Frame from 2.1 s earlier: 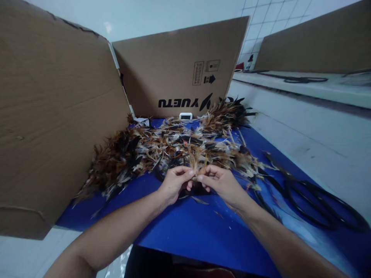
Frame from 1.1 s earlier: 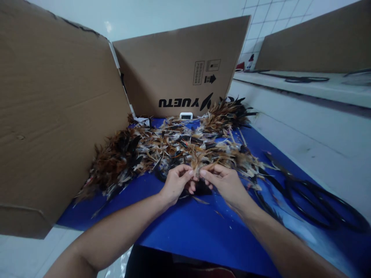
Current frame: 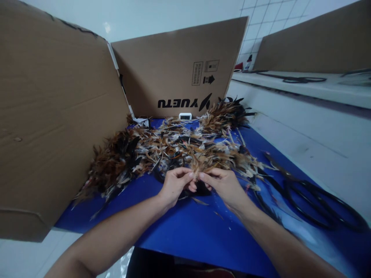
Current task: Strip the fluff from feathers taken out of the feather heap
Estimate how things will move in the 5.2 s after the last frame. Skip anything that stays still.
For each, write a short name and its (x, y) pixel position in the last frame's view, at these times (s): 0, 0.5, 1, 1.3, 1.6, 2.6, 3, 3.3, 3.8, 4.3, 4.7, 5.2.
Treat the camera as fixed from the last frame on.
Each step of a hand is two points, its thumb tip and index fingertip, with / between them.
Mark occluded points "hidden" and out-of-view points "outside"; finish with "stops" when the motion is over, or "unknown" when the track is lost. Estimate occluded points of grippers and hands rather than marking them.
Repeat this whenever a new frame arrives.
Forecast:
small bunch of tan feathers: (198, 168) (199, 167) (199, 163) (199, 160) (199, 160) (200, 162) (199, 163) (199, 162) (200, 163) (198, 164) (201, 165) (203, 163)
left hand: (197, 173)/(196, 177) (197, 173)/(198, 176) (197, 173)/(199, 173) (197, 174)/(200, 173) (196, 172)/(200, 175) (199, 173)/(200, 178) (198, 173)/(200, 182) (197, 174)/(201, 181) (198, 175)/(199, 184) (197, 175)/(195, 184) (198, 174)/(194, 181) (200, 177)/(200, 181)
right hand: (198, 174)/(199, 178) (198, 172)/(199, 179) (200, 169)/(204, 184) (200, 168)/(205, 184) (198, 170)/(200, 181) (199, 169)/(199, 178) (198, 171)/(203, 183) (198, 171)/(202, 181) (199, 170)/(201, 180) (199, 170)/(200, 183) (200, 172)/(199, 180) (201, 169)/(207, 181)

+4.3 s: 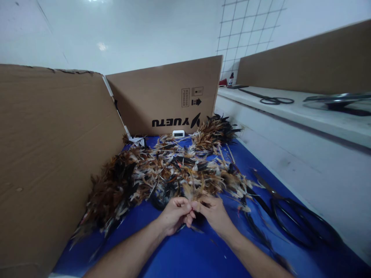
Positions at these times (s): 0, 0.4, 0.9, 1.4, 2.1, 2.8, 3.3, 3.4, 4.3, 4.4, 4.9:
small bunch of tan feathers: (192, 192) (195, 193) (196, 192) (194, 192) (194, 196) (193, 194) (192, 194) (191, 194) (182, 181) (184, 182) (191, 195)
left hand: (192, 205)/(190, 212) (192, 204)/(190, 210) (194, 208)/(195, 209) (194, 207)/(195, 213) (192, 205)/(193, 213) (192, 205)/(193, 214) (191, 204)/(192, 210) (190, 203)/(191, 208) (180, 191)/(181, 196) (182, 193)/(183, 199) (187, 200)/(188, 208)
right hand: (193, 201)/(195, 213) (193, 203)/(194, 210) (195, 199)/(201, 209) (193, 201)/(197, 210) (194, 203)/(196, 212) (194, 201)/(196, 213) (194, 206)/(194, 208) (195, 202)/(193, 199) (209, 211)/(210, 216) (207, 208)/(209, 211) (202, 202)/(200, 206)

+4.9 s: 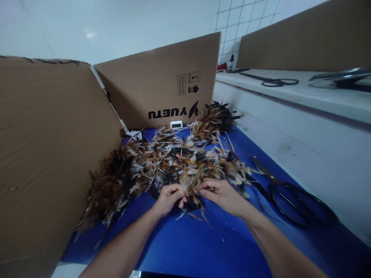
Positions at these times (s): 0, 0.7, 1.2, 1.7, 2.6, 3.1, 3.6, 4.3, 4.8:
small bunch of tan feathers: (188, 185) (193, 187) (195, 188) (195, 188) (195, 188) (189, 180) (185, 176) stops
left hand: (185, 190)/(186, 197) (188, 193)/(188, 201) (188, 193)/(190, 198) (188, 195)/(189, 199) (189, 199)/(192, 200) (186, 192)/(188, 198) (183, 188)/(185, 192) stops
right hand: (200, 191)/(198, 195) (198, 194)/(201, 199) (194, 195)/(196, 198) (192, 196)/(192, 197) (194, 196)/(196, 200) (220, 167)/(221, 158) (224, 165)/(220, 165) (213, 169)/(213, 173) (221, 165)/(223, 168)

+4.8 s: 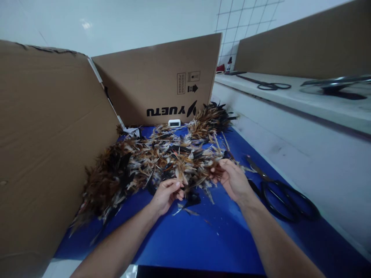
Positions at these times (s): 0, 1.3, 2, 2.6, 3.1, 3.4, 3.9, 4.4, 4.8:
small bunch of tan feathers: (182, 172) (193, 187) (184, 175) (186, 176) (186, 176) (185, 175) (181, 173) (180, 171) (182, 173)
dark grey-brown feather: hidden hidden (233, 180) (227, 168) (220, 168) (201, 170) (194, 175) (189, 178) hidden
left hand: (181, 183)/(183, 187) (188, 198)/(191, 199) (182, 185)/(185, 189) (184, 185)/(185, 189) (184, 186)/(186, 189) (183, 185)/(186, 189) (182, 183)/(185, 187) (180, 181)/(183, 184) (183, 183)/(185, 187)
right hand: (219, 163)/(220, 165) (124, 136)/(120, 132) (242, 188)/(240, 187) (230, 179)/(230, 182) (219, 176)/(223, 172) (197, 179)/(198, 170) (188, 182)/(190, 180) (190, 180)/(190, 185) (185, 189)/(191, 194)

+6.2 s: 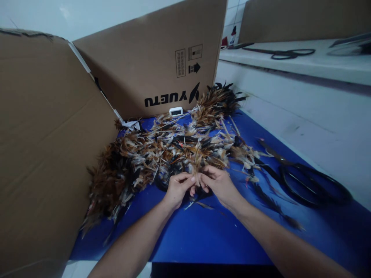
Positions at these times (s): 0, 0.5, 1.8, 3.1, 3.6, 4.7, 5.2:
small bunch of tan feathers: (197, 169) (197, 168) (205, 171) (195, 166) stops
brown feather tuft with black tip: hidden hidden hidden hidden (250, 166) (280, 139) (294, 140)
right hand: (196, 174)/(200, 179) (205, 167)/(204, 171) (202, 173)/(202, 171) (264, 179)/(255, 179) (256, 175)/(252, 177) (278, 153)/(286, 152) (291, 155)/(297, 157)

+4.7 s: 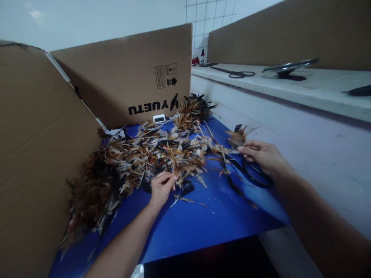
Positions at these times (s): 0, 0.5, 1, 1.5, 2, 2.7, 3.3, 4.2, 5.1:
small bunch of tan feathers: (176, 167) (177, 166) (178, 168) (178, 165) (178, 166) (178, 167) (178, 167) (188, 172) (165, 161)
brown feather tuft with black tip: (238, 138) (247, 138) hidden hidden hidden hidden hidden hidden hidden
left hand: (177, 177)/(178, 181) (177, 177)/(178, 181) (178, 178)/(178, 184) (176, 176)/(177, 183) (177, 176)/(178, 182) (177, 177)/(179, 183) (177, 176)/(178, 182) (182, 181)/(184, 183) (166, 169)/(169, 171)
right hand: (237, 148)/(243, 148) (246, 150)/(250, 151) (237, 149)/(235, 147) (227, 139)/(229, 140) (233, 132)/(233, 134) (223, 150)/(223, 152) (203, 147)/(198, 141) (185, 144)/(181, 145) (176, 159)/(177, 157)

